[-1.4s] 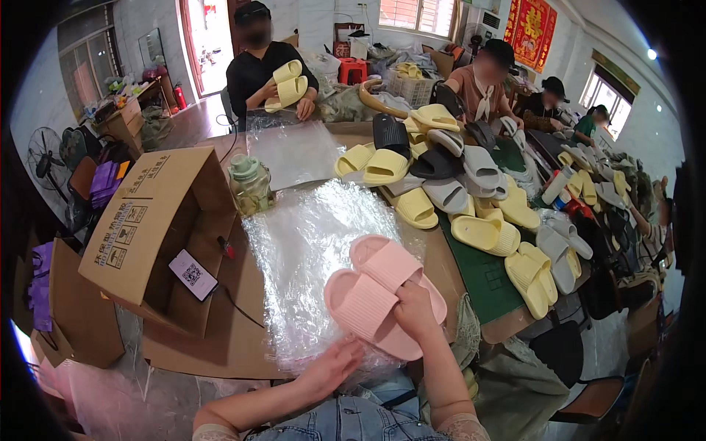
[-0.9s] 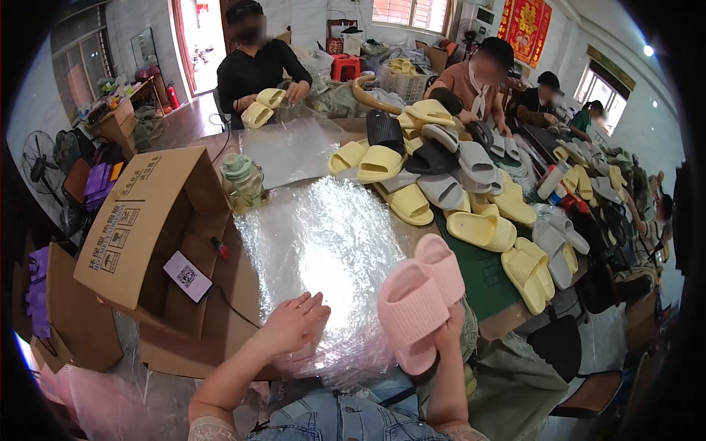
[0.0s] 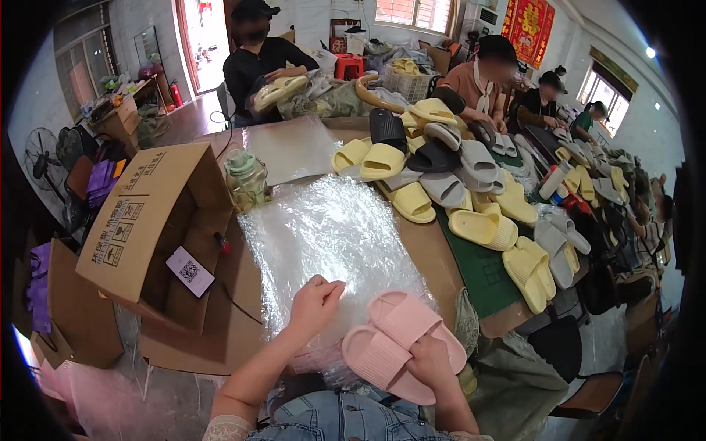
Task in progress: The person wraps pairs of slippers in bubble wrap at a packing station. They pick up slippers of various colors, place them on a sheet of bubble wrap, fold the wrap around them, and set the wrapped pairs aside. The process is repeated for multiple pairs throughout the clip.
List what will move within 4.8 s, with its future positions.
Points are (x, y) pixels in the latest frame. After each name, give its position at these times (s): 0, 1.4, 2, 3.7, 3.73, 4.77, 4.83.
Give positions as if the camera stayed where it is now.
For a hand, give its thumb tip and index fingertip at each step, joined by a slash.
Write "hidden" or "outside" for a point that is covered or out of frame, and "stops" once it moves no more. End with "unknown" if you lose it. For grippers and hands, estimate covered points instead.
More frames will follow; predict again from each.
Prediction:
pair of pink slippers: (402, 345) (349, 280) (347, 276) hidden hidden hidden hidden
pair of yellow slippers: (531, 272) (531, 272) (531, 272) (534, 272) (527, 271) (451, 319) (448, 317)
clear plastic bag: (331, 270) (344, 283) (342, 278) hidden hidden hidden hidden
left hand: (341, 289)/(342, 287) (330, 296)/(322, 272) (321, 291)/(306, 263) (331, 295)/(311, 271) (328, 296)/(308, 272) (327, 299)/(336, 293) (321, 293)/(333, 289)
right hand: (406, 358)/(408, 352) (357, 358)/(355, 334) (342, 273)/(356, 272) (540, 271)/(546, 267) (534, 271)/(539, 269) (459, 325)/(466, 311) (454, 327)/(461, 311)

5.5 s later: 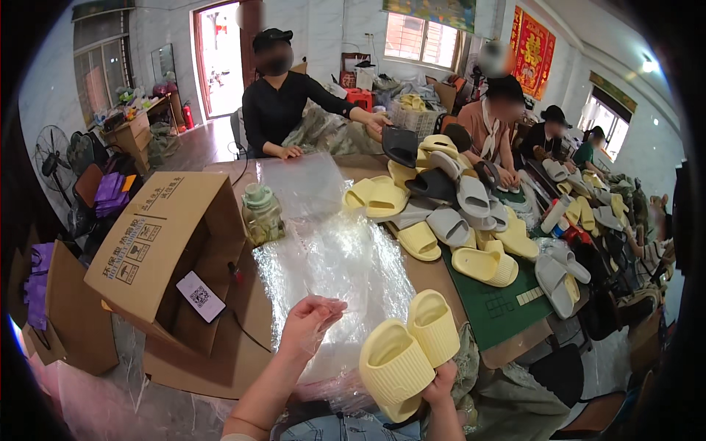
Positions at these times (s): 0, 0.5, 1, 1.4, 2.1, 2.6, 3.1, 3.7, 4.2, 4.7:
pair of yellow slippers: (409, 352) (444, 352) (397, 370) (398, 319) (476, 305) (453, 333) (445, 343) (437, 348) (426, 352) (413, 359)
clear plastic bag: (329, 281) (347, 296) (293, 284) (327, 307) (345, 302) (339, 302) stops
left hand: (326, 310)/(324, 304) (346, 314)/(353, 311) (289, 300)/(284, 286) (303, 336)/(309, 328) (374, 390)/(385, 387) (334, 347)/(330, 318) (326, 339)/(333, 321) (332, 353)/(339, 325) (325, 336)/(329, 330) (314, 345)/(320, 334)
right hand: (412, 367)/(418, 349) (443, 364)/(450, 346) (401, 381)/(402, 363) (402, 325)/(408, 320) (478, 322)/(483, 320) (453, 343)/(458, 334) (445, 356)/(454, 341) (436, 364)/(445, 347) (421, 370)/(430, 351) (411, 379)/(417, 361)

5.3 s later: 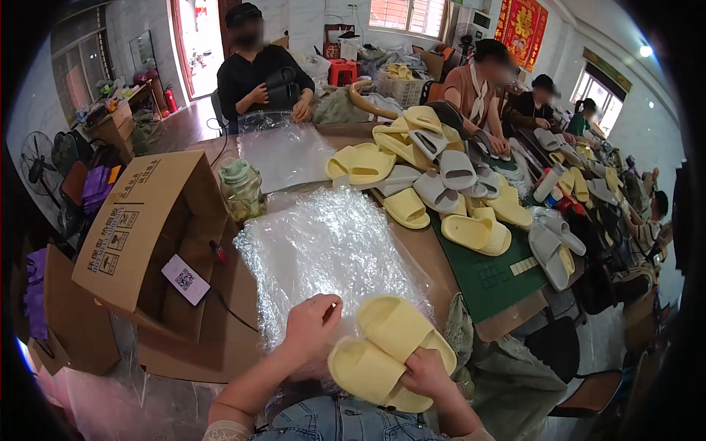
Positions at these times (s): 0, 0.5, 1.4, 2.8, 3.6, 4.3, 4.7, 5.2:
pair of yellow slippers: (389, 351) (400, 337) (379, 330) (340, 282) (353, 278) (353, 278) (347, 269) (466, 336)
clear plastic bag: (333, 281) (326, 281) (313, 279) (336, 284) (342, 284) (342, 284) (341, 276) (465, 339)
left hand: (340, 309)/(339, 304) (341, 320)/(343, 314) (346, 326)/(348, 318) (348, 362)/(354, 363) (308, 287)/(291, 262) (281, 257)/(267, 237) (313, 293)/(294, 266) (310, 299)/(298, 272)
right hand: (396, 372)/(395, 358) (409, 341)/(412, 333) (384, 331)/(391, 329) (335, 297)/(346, 295) (388, 401)/(373, 389) (352, 343)/(355, 331) (342, 263)/(354, 264) (468, 343)/(473, 335)

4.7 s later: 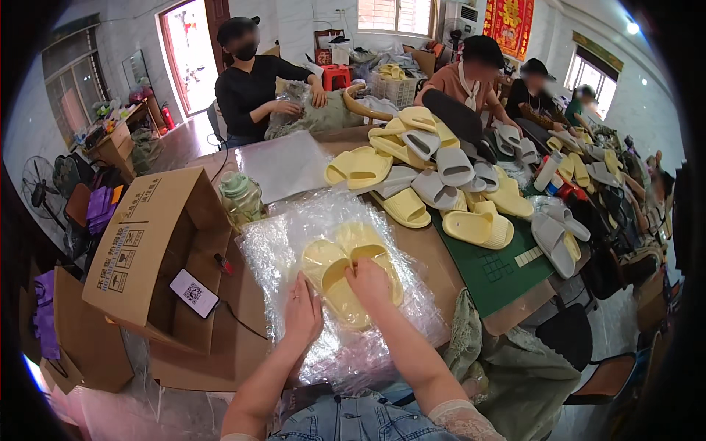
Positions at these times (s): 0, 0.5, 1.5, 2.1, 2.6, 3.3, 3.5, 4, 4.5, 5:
pair of yellow slippers: (351, 272) (473, 330) hidden hidden hidden hidden hidden hidden hidden hidden
pair of yellow slippers: (478, 227) (478, 227) (478, 227) (488, 235) (486, 254) (455, 277) (455, 276) (463, 263) (452, 330) (431, 340)
clear plastic bag: (345, 280) (472, 333) hidden hidden hidden hidden hidden hidden hidden hidden
left hand: (319, 299)/(299, 274) (317, 304)/(303, 279) (317, 303)/(307, 281) (321, 305)/(309, 282) (322, 304)/(310, 283) (323, 304)/(311, 283) (322, 305)/(311, 285) (325, 303)/(316, 286) (352, 332)/(349, 316) (322, 306)/(324, 304)
right hand: (345, 267)/(358, 268) (476, 337)/(481, 329) (518, 306)/(524, 300) (504, 245)/(519, 239) (522, 244)/(523, 221) (483, 267)/(488, 247) (465, 273)/(480, 267) (472, 264)/(475, 268) (461, 330)/(464, 316) (432, 344)/(438, 328)

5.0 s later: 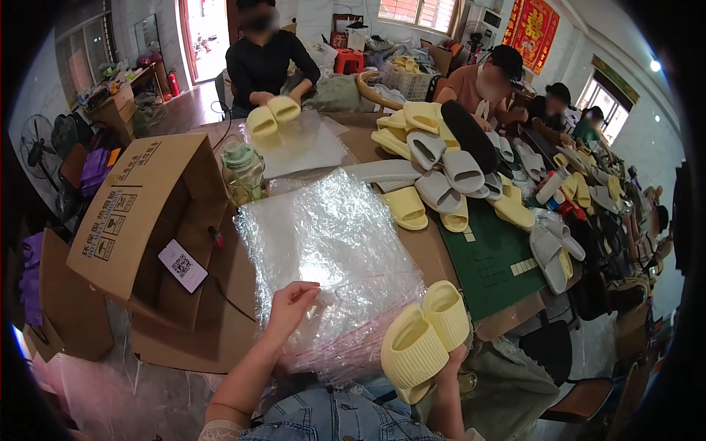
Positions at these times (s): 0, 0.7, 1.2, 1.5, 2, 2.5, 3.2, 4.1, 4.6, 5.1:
pair of yellow slippers: (425, 340) (407, 317) (395, 310) (412, 322) (445, 321) (470, 324) (426, 347) (363, 275) (361, 278) (354, 270)
clear plastic bag: (331, 268) (297, 271) (336, 266) (334, 264) (329, 270) (336, 272) (331, 270) (353, 277) (352, 281) (347, 275)
left hand: (315, 292)/(318, 290) (326, 302)/(341, 289) (341, 363)/(349, 349) (318, 275)/(306, 238) (284, 279)/(280, 264) (323, 338)/(326, 296) (330, 295)/(332, 289) (379, 370)/(393, 357) (320, 296)/(306, 268) (323, 299)/(309, 269)
right hand: (423, 343)/(430, 328) (409, 324)/(415, 308) (402, 320)/(405, 317) (416, 328)/(417, 319) (446, 323)/(458, 311) (476, 326)/(482, 315) (448, 346)/(443, 328) (361, 282)/(370, 280) (413, 387)/(400, 377) (349, 269)/(366, 271)

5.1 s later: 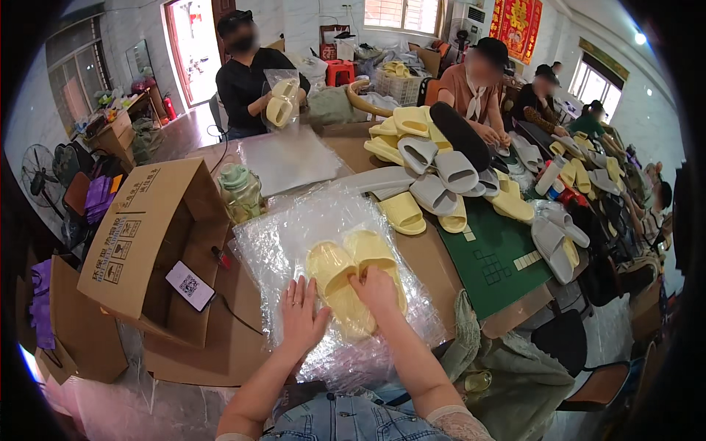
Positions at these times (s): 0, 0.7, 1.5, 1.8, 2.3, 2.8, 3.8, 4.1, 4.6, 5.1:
pair of yellow slippers: (355, 279) (517, 357) hidden hidden hidden hidden hidden hidden hidden hidden
yellow slipper: (403, 214) (403, 214) (403, 214) (403, 214) (404, 229) (493, 199) (415, 276) (467, 291) (440, 288) (454, 284)
yellow slipper: (453, 218) (453, 218) (453, 218) (453, 218) (453, 218) (453, 218) (451, 280) (467, 244) (464, 257) (485, 253)
clear plastic bag: (349, 284) (514, 363) hidden hidden hidden hidden hidden hidden hidden hidden
left hand: (327, 309)/(311, 281) (358, 339)/(352, 308) (336, 322)/(339, 316) (338, 321)/(340, 315) (337, 320)/(338, 315) (337, 320)/(338, 315) (336, 320)/(338, 314) (335, 321)/(338, 314) (336, 322)/(337, 315) (345, 321)/(345, 312)
right hand: (350, 278)/(368, 279) (523, 358)/(522, 354) (500, 325)/(505, 322) (421, 237)/(418, 232) (389, 226)/(399, 214) (506, 171)/(493, 182) (428, 290)/(435, 280) (478, 266)/(471, 267) (452, 278)/(458, 271) (470, 275)/(471, 272)

